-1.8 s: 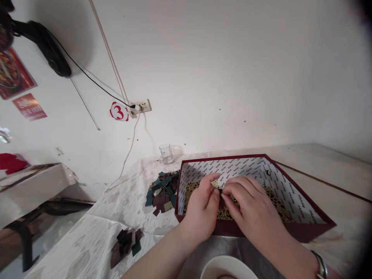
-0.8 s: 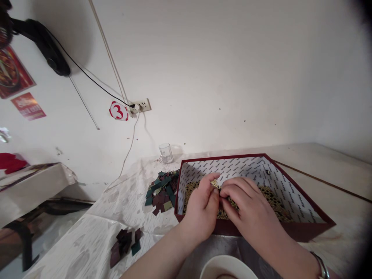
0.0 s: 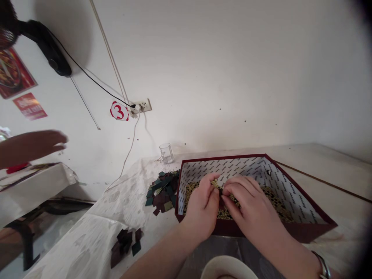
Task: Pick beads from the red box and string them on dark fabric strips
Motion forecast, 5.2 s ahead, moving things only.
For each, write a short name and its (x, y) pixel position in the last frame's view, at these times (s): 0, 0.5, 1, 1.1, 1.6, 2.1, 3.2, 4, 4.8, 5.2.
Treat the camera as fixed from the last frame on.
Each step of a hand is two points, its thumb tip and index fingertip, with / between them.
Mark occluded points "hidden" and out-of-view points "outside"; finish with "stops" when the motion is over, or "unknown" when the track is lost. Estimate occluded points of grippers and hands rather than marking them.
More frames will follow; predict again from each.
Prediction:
right hand: (226, 195)/(226, 198) (233, 189)/(232, 193) (226, 196)/(222, 198) (226, 196)/(222, 199) (226, 196)/(223, 199) (226, 197)/(223, 199) (225, 197)/(222, 199) (228, 196)/(225, 200) (226, 196)/(223, 199) (229, 234)/(234, 244)

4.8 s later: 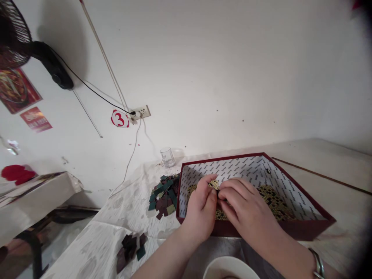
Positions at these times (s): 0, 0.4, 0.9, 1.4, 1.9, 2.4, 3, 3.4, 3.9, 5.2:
dark brown fabric strip: (217, 194) (218, 192) (219, 190) (224, 192) (227, 194) (226, 194) (224, 195) (224, 194) (222, 195) (225, 196)
left hand: (215, 190)/(216, 179) (215, 188)/(213, 176) (214, 187)/(212, 174) (219, 190)/(219, 187) (220, 191)/(221, 190) (220, 191)/(221, 190) (221, 191)/(223, 186) stops
right hand: (224, 197)/(221, 201) (227, 235)/(231, 243) (244, 198)/(246, 203) (249, 219)/(247, 215) (256, 224)/(251, 222) (252, 214)/(249, 216) (231, 194)/(231, 199) (230, 195)/(231, 203) (229, 197)/(230, 204) (242, 196)/(248, 204)

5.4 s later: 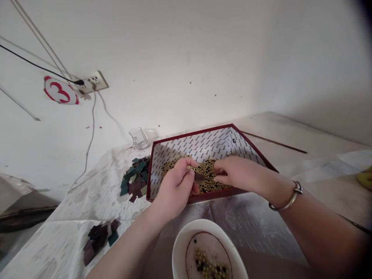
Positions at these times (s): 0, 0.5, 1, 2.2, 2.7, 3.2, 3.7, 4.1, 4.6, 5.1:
dark brown fabric strip: (198, 176) (210, 191) (192, 166) (195, 170) (195, 170) (197, 165) (210, 180) (209, 181) (204, 173) (195, 171)
left hand: (192, 171)/(197, 169) (204, 185)/(210, 186) (187, 164)/(189, 163) (191, 166)/(194, 162) (190, 166)/(192, 158) (194, 168)/(192, 167) (204, 180)/(203, 180) (205, 180)/(204, 181) (199, 174)/(198, 175) (199, 170)/(201, 163)
right hand: (217, 178)/(220, 178) (223, 190)/(223, 192) (208, 158)/(207, 162) (200, 164)/(198, 168) (193, 203)/(208, 208) (214, 184)/(216, 183) (220, 190)/(221, 191) (223, 189)/(222, 192) (217, 168)/(212, 171) (199, 167)/(191, 162)

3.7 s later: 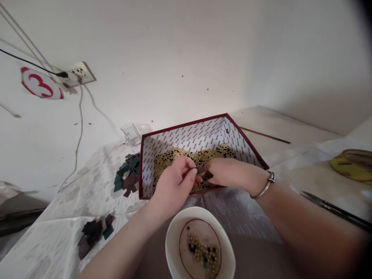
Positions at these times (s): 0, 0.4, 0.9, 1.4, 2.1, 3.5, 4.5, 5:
dark brown fabric strip: (200, 170) (199, 171) (195, 164) (186, 162) (184, 160) (187, 161) (207, 182) (194, 162)
left hand: (194, 171)/(194, 171) (195, 171)/(195, 172) (190, 165)/(188, 166) (189, 161)/(191, 154) (183, 156)/(184, 147) (183, 156)/(182, 145) (203, 180)/(206, 177) (190, 164)/(189, 161)
right hand: (210, 180)/(212, 181) (213, 179)/(213, 182) (208, 160)/(203, 163) (189, 158)/(181, 154) (186, 158)/(192, 165) (196, 154)/(207, 169) (214, 182)/(215, 184) (210, 158)/(208, 160)

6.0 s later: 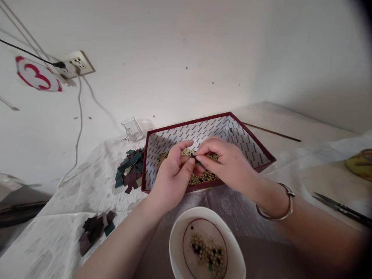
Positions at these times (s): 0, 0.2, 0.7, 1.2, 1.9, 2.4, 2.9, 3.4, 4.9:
dark brown fabric strip: (195, 160) (196, 159) (197, 161) (198, 160) (200, 159) (199, 164) (194, 159) (197, 156) (216, 172)
left hand: (196, 160)/(193, 145) (198, 161)/(195, 145) (199, 161)/(198, 146) (196, 159)/(199, 148) (201, 162)/(203, 174) (205, 171)/(205, 178) (198, 165)/(199, 173) (194, 160)/(196, 172) (214, 177)/(213, 190)
right hand: (200, 157)/(201, 162) (199, 159)/(197, 159) (197, 159)/(204, 168) (200, 155)/(205, 165) (200, 152)/(204, 159) (198, 155)/(201, 161) (203, 162)/(201, 167) (204, 228)/(215, 234) (216, 172)/(218, 176)

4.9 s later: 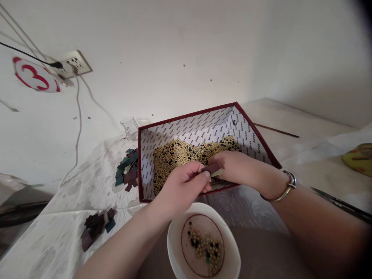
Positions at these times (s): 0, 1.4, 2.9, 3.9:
dark brown fabric strip: (212, 168) (193, 157) stops
left hand: (210, 173)/(209, 186) (197, 160)/(199, 169) (197, 158)/(202, 173) (196, 158)/(197, 167)
right hand: (214, 169)/(215, 173) (199, 154)/(198, 159) (196, 155)/(200, 161) (200, 151)/(199, 155)

